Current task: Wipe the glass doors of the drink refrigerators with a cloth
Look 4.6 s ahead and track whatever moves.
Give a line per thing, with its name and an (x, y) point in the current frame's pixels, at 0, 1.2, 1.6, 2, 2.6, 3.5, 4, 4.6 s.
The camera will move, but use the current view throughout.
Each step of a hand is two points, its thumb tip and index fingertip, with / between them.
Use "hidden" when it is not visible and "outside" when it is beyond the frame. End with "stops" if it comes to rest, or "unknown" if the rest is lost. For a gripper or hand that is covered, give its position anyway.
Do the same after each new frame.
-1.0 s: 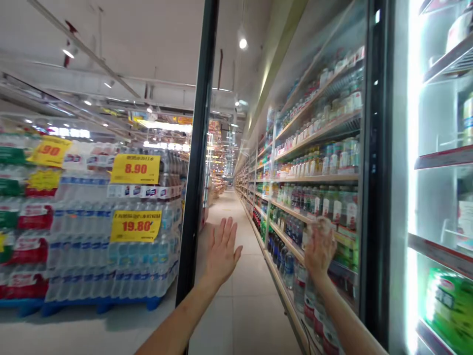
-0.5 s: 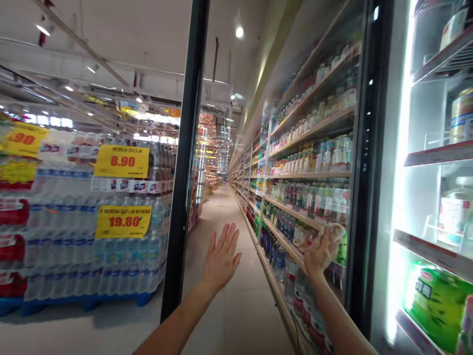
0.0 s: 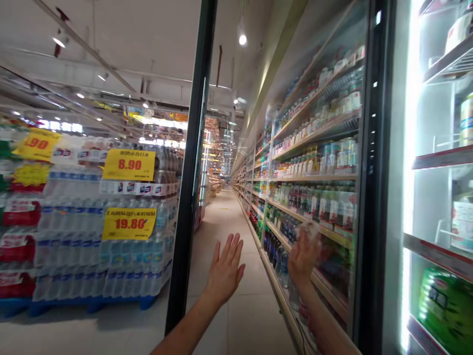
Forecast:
white cleaning cloth: (309, 233) (318, 230) (331, 242) (330, 250) (276, 255) (237, 258) (233, 236) (214, 248)
left hand: (244, 262)/(243, 242) (218, 269)/(220, 247) (223, 272)/(227, 251) (233, 278)/(233, 256) (241, 292)/(243, 270) (214, 287)/(214, 264) (198, 297)/(202, 273) (172, 307)/(178, 281)
right hand: (294, 246)/(300, 231) (293, 240)/(302, 226) (307, 249)/(314, 236) (312, 259)/(320, 246) (287, 267)/(289, 251) (249, 255)/(239, 243) (240, 251)/(229, 241) (224, 262)/(211, 254)

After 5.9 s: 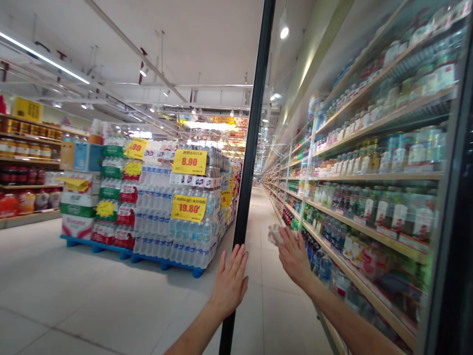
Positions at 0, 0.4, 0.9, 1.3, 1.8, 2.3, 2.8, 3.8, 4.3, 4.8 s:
white cleaning cloth: (276, 235) (286, 218) (275, 246) (269, 217) (255, 187) (297, 201) (285, 185) (432, 192) (363, 184) (292, 207)
black-framed glass refrigerator door: (341, 179) (338, 181) (340, 181) (336, 178) (303, 184) (345, 179) (328, 173) (340, 174) (340, 177) (344, 173)
left hand: (243, 274)/(248, 255) (255, 274)/(257, 253) (258, 269)/(259, 249) (254, 260)/(257, 241) (266, 254)/(262, 230) (273, 245)/(273, 226) (270, 251)/(269, 228) (275, 227)/(277, 207) (277, 227)/(277, 207) (269, 230)/(270, 211)
right hand: (282, 252)/(273, 240) (288, 233)/(282, 219) (284, 253)/(272, 244) (276, 225)/(267, 212) (255, 203)/(248, 192) (303, 213)/(297, 201) (281, 201)/(278, 186) (389, 193)/(403, 177) (358, 199)/(369, 184) (300, 217)/(291, 205)

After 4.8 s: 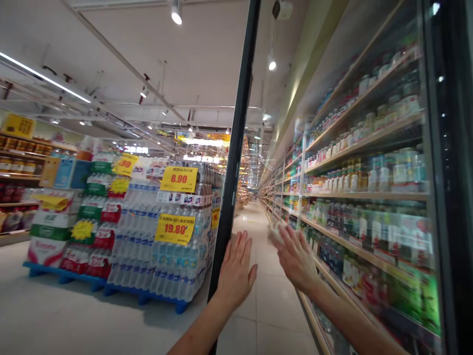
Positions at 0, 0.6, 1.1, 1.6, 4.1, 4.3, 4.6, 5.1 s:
white cleaning cloth: (278, 235) (278, 241) (271, 208) (255, 204) hidden (363, 233) (376, 234) (345, 199)
black-framed glass refrigerator door: (329, 197) (327, 198) (330, 198) (328, 197) (289, 202) (321, 205) (321, 200) (327, 198)
left hand: (251, 263)/(252, 240) (247, 280)/(250, 257) (236, 279)/(236, 255) (233, 279)/(232, 254) (250, 289)/(248, 257) (257, 277)/(257, 253) (264, 272)/(262, 248) (260, 265)/(258, 243)
right hand: (286, 246)/(276, 233) (282, 254)/(273, 241) (272, 231)/(265, 217) (259, 233)/(250, 217) unknown

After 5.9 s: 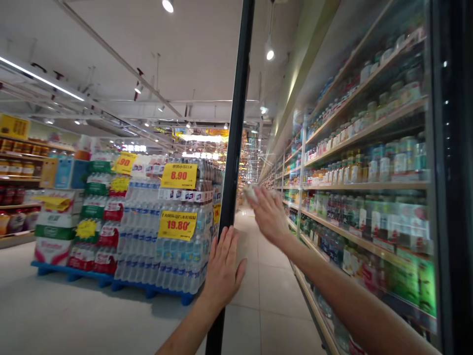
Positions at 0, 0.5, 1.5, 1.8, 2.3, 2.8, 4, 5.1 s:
white cleaning cloth: (252, 195) (265, 252) (370, 219) (383, 217) (303, 178) (255, 171) (332, 172) (333, 190)
black-framed glass refrigerator door: (326, 192) (325, 194) (315, 194) (315, 193) (322, 189) (327, 183) (324, 187) (320, 192)
right hand: (259, 220)/(249, 208) (281, 243)/(268, 235) (366, 242)/(366, 226) (369, 235)/(371, 220) (312, 194)/(306, 182) (270, 175)/(260, 163) (332, 190)/(329, 177) (321, 211)/(317, 196)

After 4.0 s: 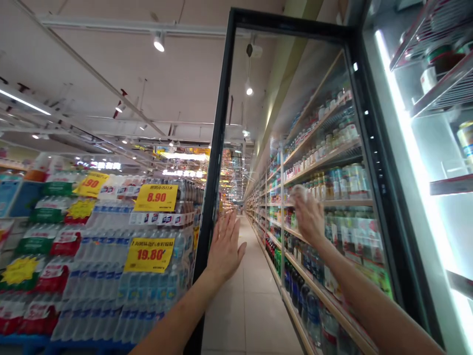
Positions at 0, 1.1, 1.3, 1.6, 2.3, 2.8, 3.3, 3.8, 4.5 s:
white cleaning cloth: (297, 194) (299, 210) (267, 255) (275, 232) (229, 249) (241, 247) (283, 275) (281, 308) (328, 276)
left hand: (240, 241)/(240, 220) (242, 266)/(244, 244) (241, 283)/(244, 261) (237, 308)/(242, 284) (195, 326)/(199, 298) (200, 342)/(203, 310) (237, 331)/(242, 303) (262, 327)/(266, 302) (259, 324)/(262, 300)
right hand: (299, 210)/(296, 198) (291, 230)/(287, 216) (277, 264)/(266, 254) (277, 264)/(268, 250) (236, 275)/(224, 265) (244, 286)/(234, 274) (287, 294)/(277, 282) (286, 314)/(273, 298) (323, 291)/(323, 274)

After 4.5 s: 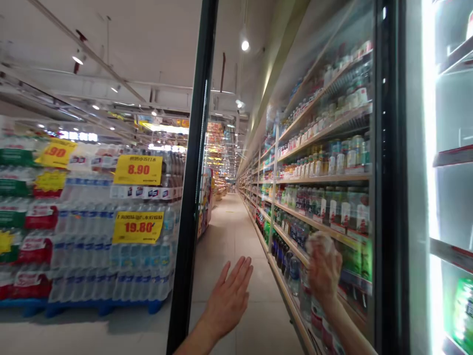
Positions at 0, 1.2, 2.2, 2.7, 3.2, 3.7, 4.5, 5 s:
white cleaning cloth: (320, 245) (205, 185) (341, 179) (346, 192) (252, 225) (260, 223) (307, 231) (361, 268)
black-framed glass refrigerator door: (282, 185) (293, 174) (285, 179) (282, 180) (286, 181) (285, 184) (278, 186) (276, 186)
left hand: (248, 289)/(252, 267) (180, 245)/(181, 218) (234, 212)/(231, 190) (236, 217)/(234, 195) (231, 237)/(230, 215) (226, 259)/(229, 237) (249, 288)/(251, 264) (263, 301)/(271, 281)
right hand: (313, 258)/(316, 243) (221, 194)/(209, 179) (322, 191)/(324, 178) (328, 207)/(335, 192) (268, 222)/(258, 208) (266, 241)/(257, 226) (299, 262)/(297, 247) (346, 276)/(356, 261)

